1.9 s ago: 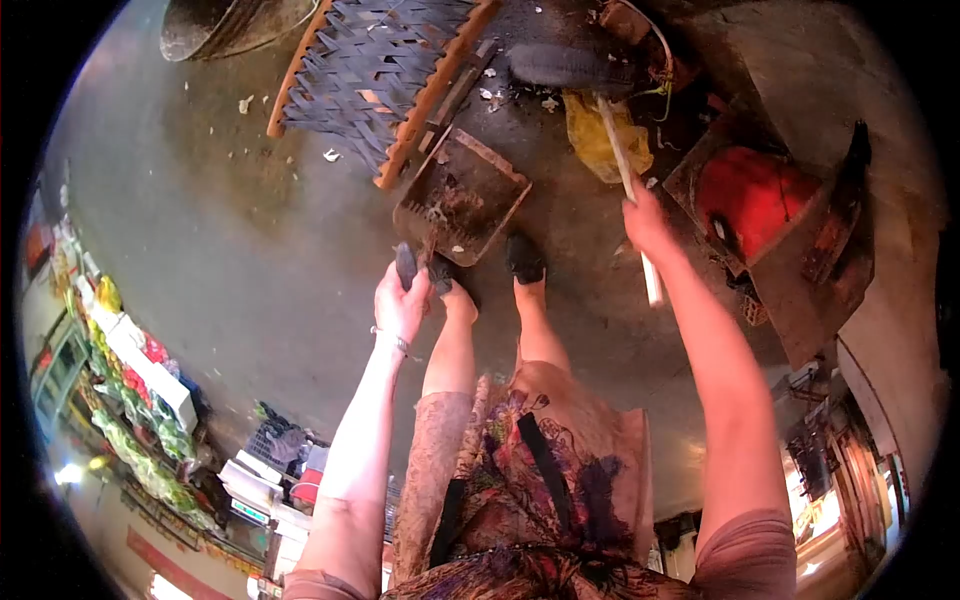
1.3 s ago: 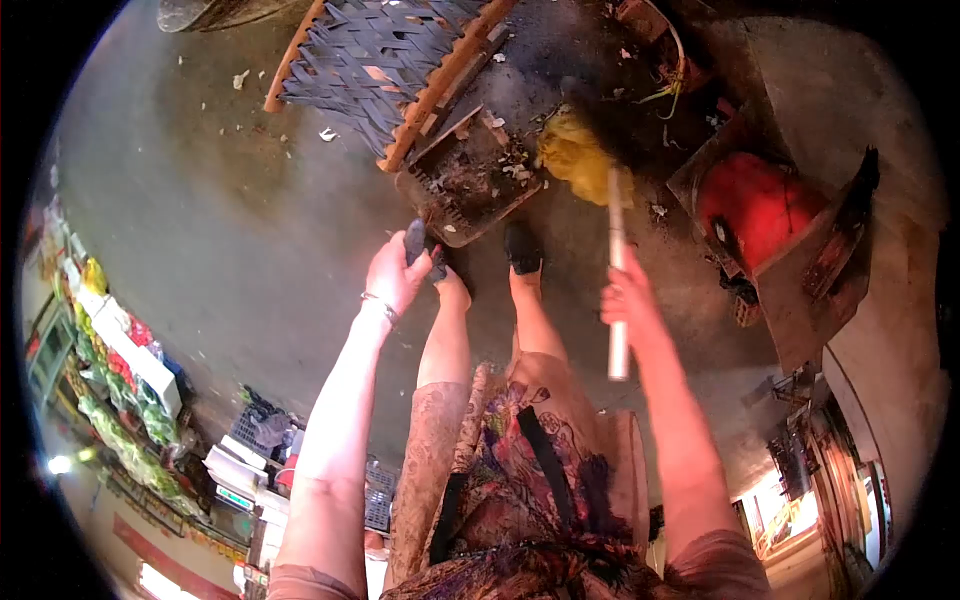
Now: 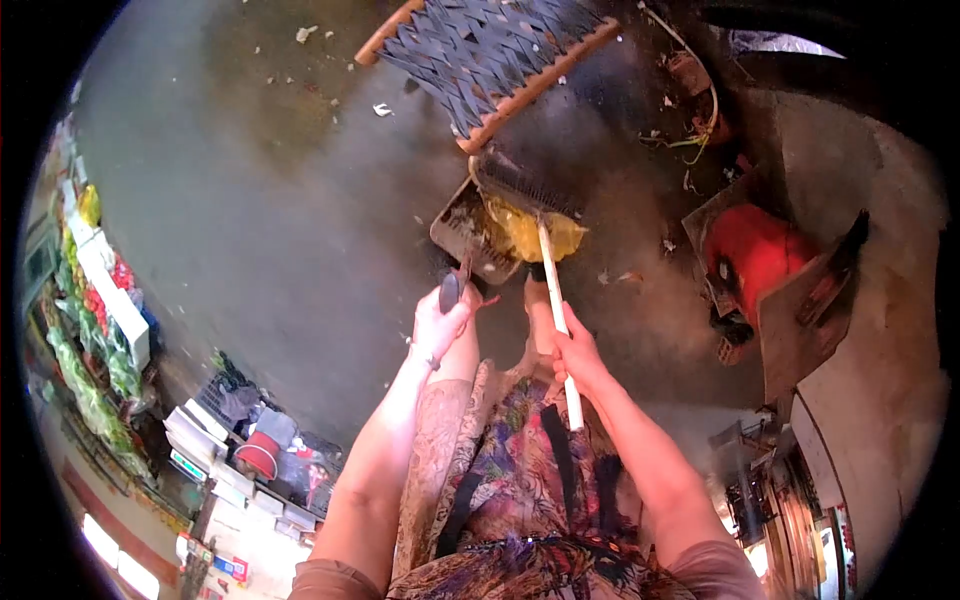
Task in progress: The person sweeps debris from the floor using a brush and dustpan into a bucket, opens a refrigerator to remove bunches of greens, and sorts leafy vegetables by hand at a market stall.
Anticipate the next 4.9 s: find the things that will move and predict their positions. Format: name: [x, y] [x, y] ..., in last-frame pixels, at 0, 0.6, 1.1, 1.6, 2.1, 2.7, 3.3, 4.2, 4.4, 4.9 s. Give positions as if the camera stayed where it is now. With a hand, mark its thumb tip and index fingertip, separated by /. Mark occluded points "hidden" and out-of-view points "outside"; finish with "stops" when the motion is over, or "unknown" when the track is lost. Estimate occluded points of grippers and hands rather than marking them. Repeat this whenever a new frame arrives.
broom with white handle: [543, 234] [254, 189] hidden hidden hidden hidden hidden [133, 41] [139, 60] [98, 162]
long-handled metal dustpan: [475, 232] [144, 243] hidden hidden hidden hidden hidden [131, 59] [136, 78] [103, 170]
crumpled yellow plastic bag: [533, 232] [297, 183] outside outside outside outside outside outside outside outside
left hand: [466, 304]/[464, 306] [204, 386]/[200, 400] unknown
right hand: [555, 335]/[565, 305] [342, 377]/[352, 308] outside outside outside [170, 48]/outside unknown

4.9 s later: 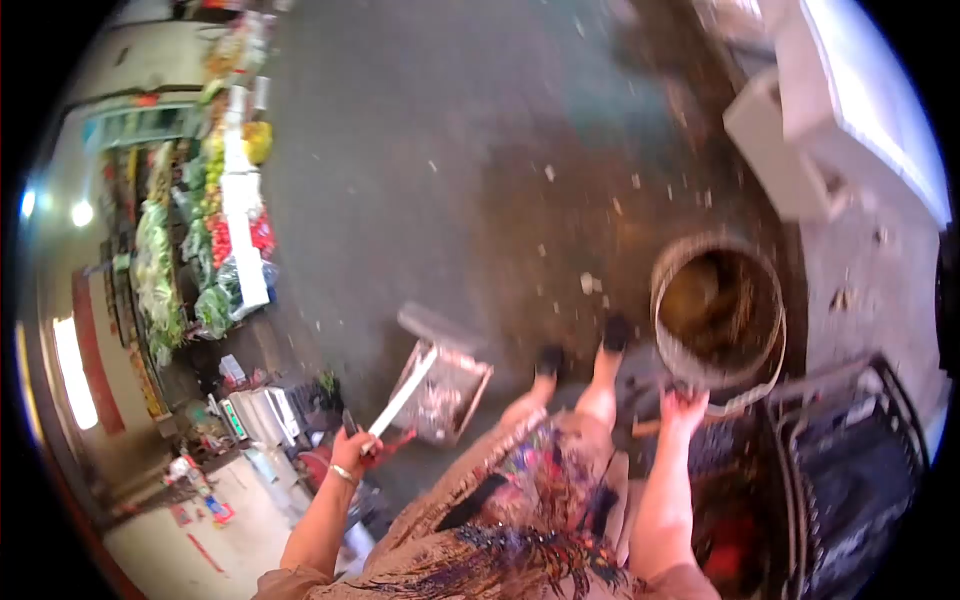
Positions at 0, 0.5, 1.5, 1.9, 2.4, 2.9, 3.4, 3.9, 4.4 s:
broom with white handle: [425, 364] [375, 380] [313, 128] [319, 75] [320, 15] outside outside outside outside
long-handled metal dustpan: [441, 393] [430, 390] [390, 176] [385, 133] [376, 68] outside outside outside outside
crumpled yellow plastic bag: [690, 297] [690, 310] hidden hidden hidden hidden outside hidden hidden
dirty round bucket: [717, 318] [715, 311] outside outside outside outside outside outside outside
left hand: [370, 436]/[363, 434] [334, 446]/[332, 445] [262, 144]/[266, 151] [269, 76]/[273, 92] outside/[287, 14] outside outside outside outside
right hand: [707, 387]/[699, 377] [738, 331]/[732, 342] outside outside outside unknown

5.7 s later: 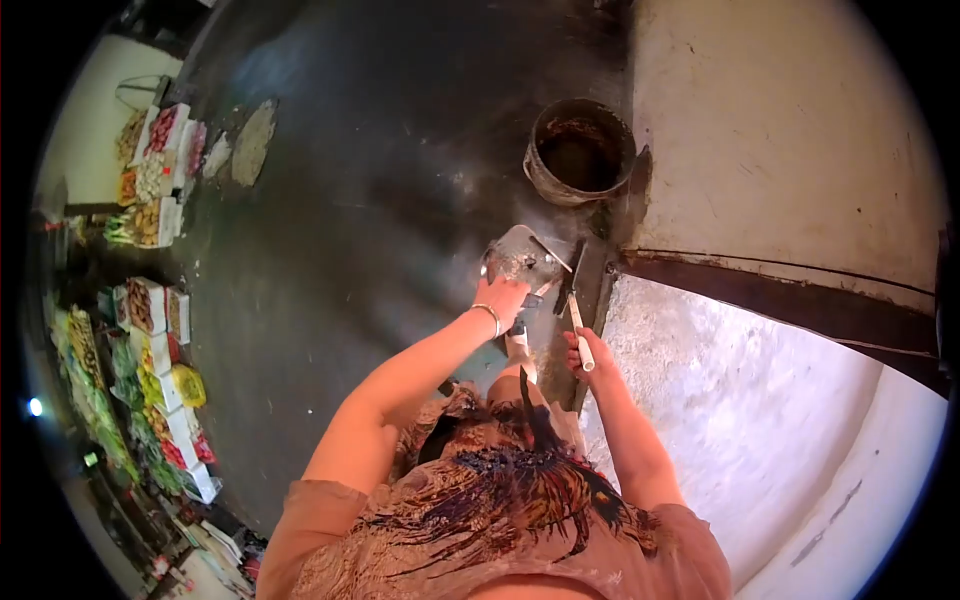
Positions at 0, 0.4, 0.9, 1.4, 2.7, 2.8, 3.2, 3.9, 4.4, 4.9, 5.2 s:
broom with white handle: [573, 304] [580, 324] [581, 234] [581, 234] hidden hidden hidden hidden hidden hidden hidden
long-handled metal dustpan: [523, 261] [547, 255] [557, 243] [557, 243] hidden hidden hidden hidden hidden hidden hidden
left hand: [511, 308]/[522, 293] [601, 279]/[599, 277] [453, 328]/[462, 316] [395, 470]/[393, 464] [355, 502]/[356, 499] [342, 498]/[344, 495] [304, 503]/[309, 501] [249, 506]/[251, 503] [185, 431]/[185, 428] [162, 399]/[162, 397] [131, 360]/[132, 358]
right hand: [577, 327]/[568, 335] [596, 334]/[579, 337] [653, 270]/[634, 260] [584, 276]/[584, 282] [348, 351]/[351, 344] [333, 345]/[337, 340] [252, 307]/[254, 308] [220, 374]/[222, 375] [176, 309]/[178, 307] [162, 303]/[165, 300] [136, 288]/[140, 286]

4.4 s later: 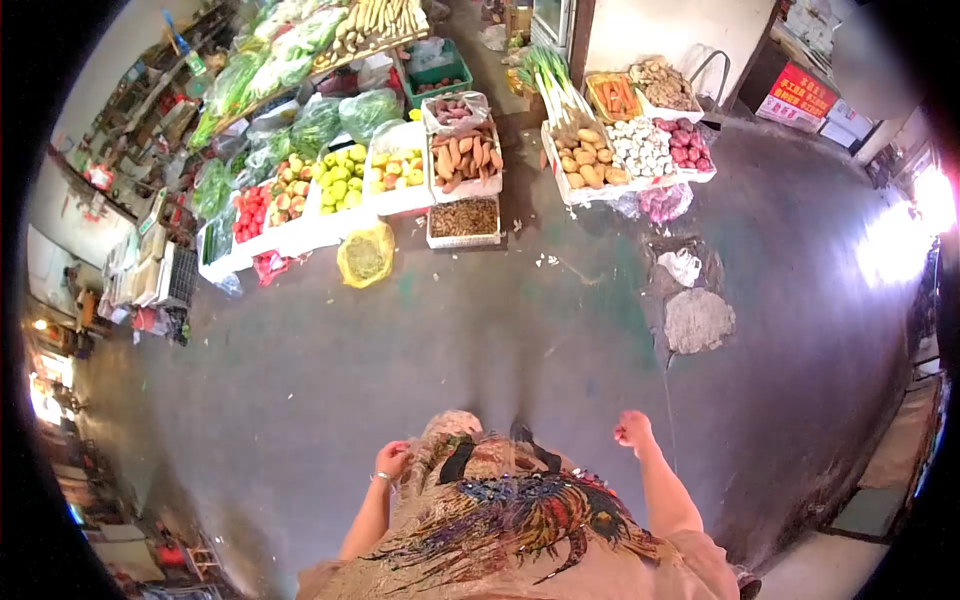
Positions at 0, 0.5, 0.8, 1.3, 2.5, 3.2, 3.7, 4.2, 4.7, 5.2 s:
left hand: [408, 454]/[408, 446] [394, 323]/[396, 319] [422, 205]/[423, 203] [451, 169]/[450, 171] [472, 51]/[471, 54] [451, 14]/[449, 17] [434, 0]/[432, 3] outside outside outside
right hand: [620, 425]/[618, 420] [594, 350]/[594, 347] [602, 274]/[600, 277] [629, 151]/[626, 152] [501, 24]/[501, 28] [507, 12]/[507, 16] outside outside outside outside

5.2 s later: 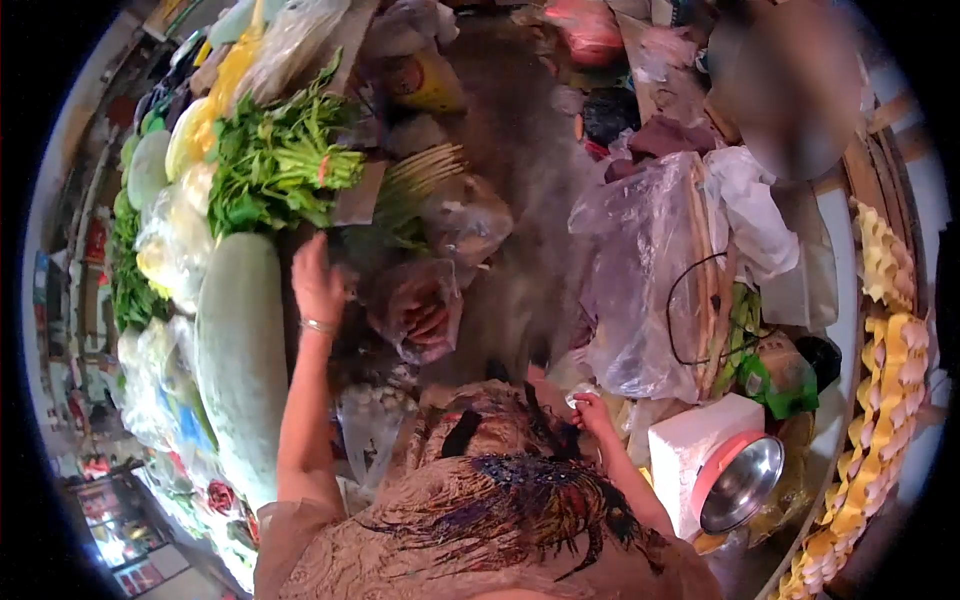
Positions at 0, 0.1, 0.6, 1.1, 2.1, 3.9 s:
bunch of leafy greens: [282, 162] [282, 162] [282, 162] [282, 162] [282, 162] [340, 121]
left hand: [335, 269]/[325, 238] [327, 230]/[308, 186] [319, 191]/[308, 144] [328, 174]/[306, 150] [327, 192]/[301, 155] [323, 187]/[303, 172]
right hand: [576, 400]/[574, 394] [581, 389]/[578, 386] [610, 330]/[605, 327] [552, 270]/[549, 268] [310, 169]/[315, 174] [389, 130]/[384, 134]

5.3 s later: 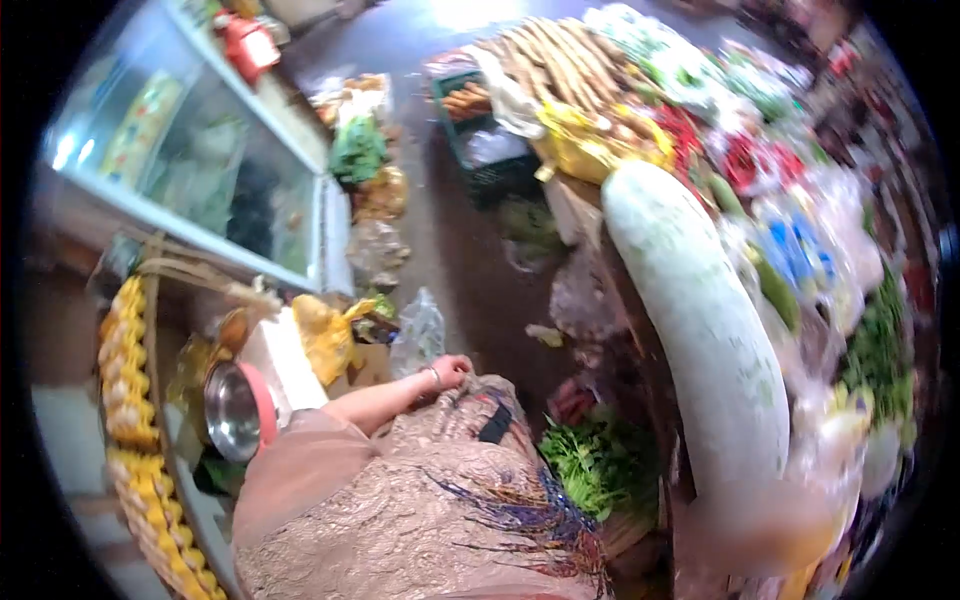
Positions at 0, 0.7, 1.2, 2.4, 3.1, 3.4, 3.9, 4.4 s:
bunch of leafy greens: [597, 465] [546, 332] [453, 231] [420, 201] [364, 217] [349, 201] [268, 194] [258, 195]
glass refrigerator door: [202, 157] [202, 157] [180, 149] [194, 103] [278, 59] [295, 59] [321, 69] [351, 76]
left hand: [465, 377]/[469, 373] [314, 282]/[297, 276] [233, 247]/[211, 266] [269, 216]/[252, 227] [378, 226]/[358, 213] [344, 212]/[330, 218] [251, 214]/[262, 234] [230, 232]/[237, 244]
right hand: [625, 475]/[633, 476] [550, 351]/[562, 351] [458, 256]/[478, 261] [449, 189]/[452, 183] [375, 137]/[375, 136] [368, 102]/[367, 92] [362, 86]/[368, 83] [367, 85]/[376, 81]

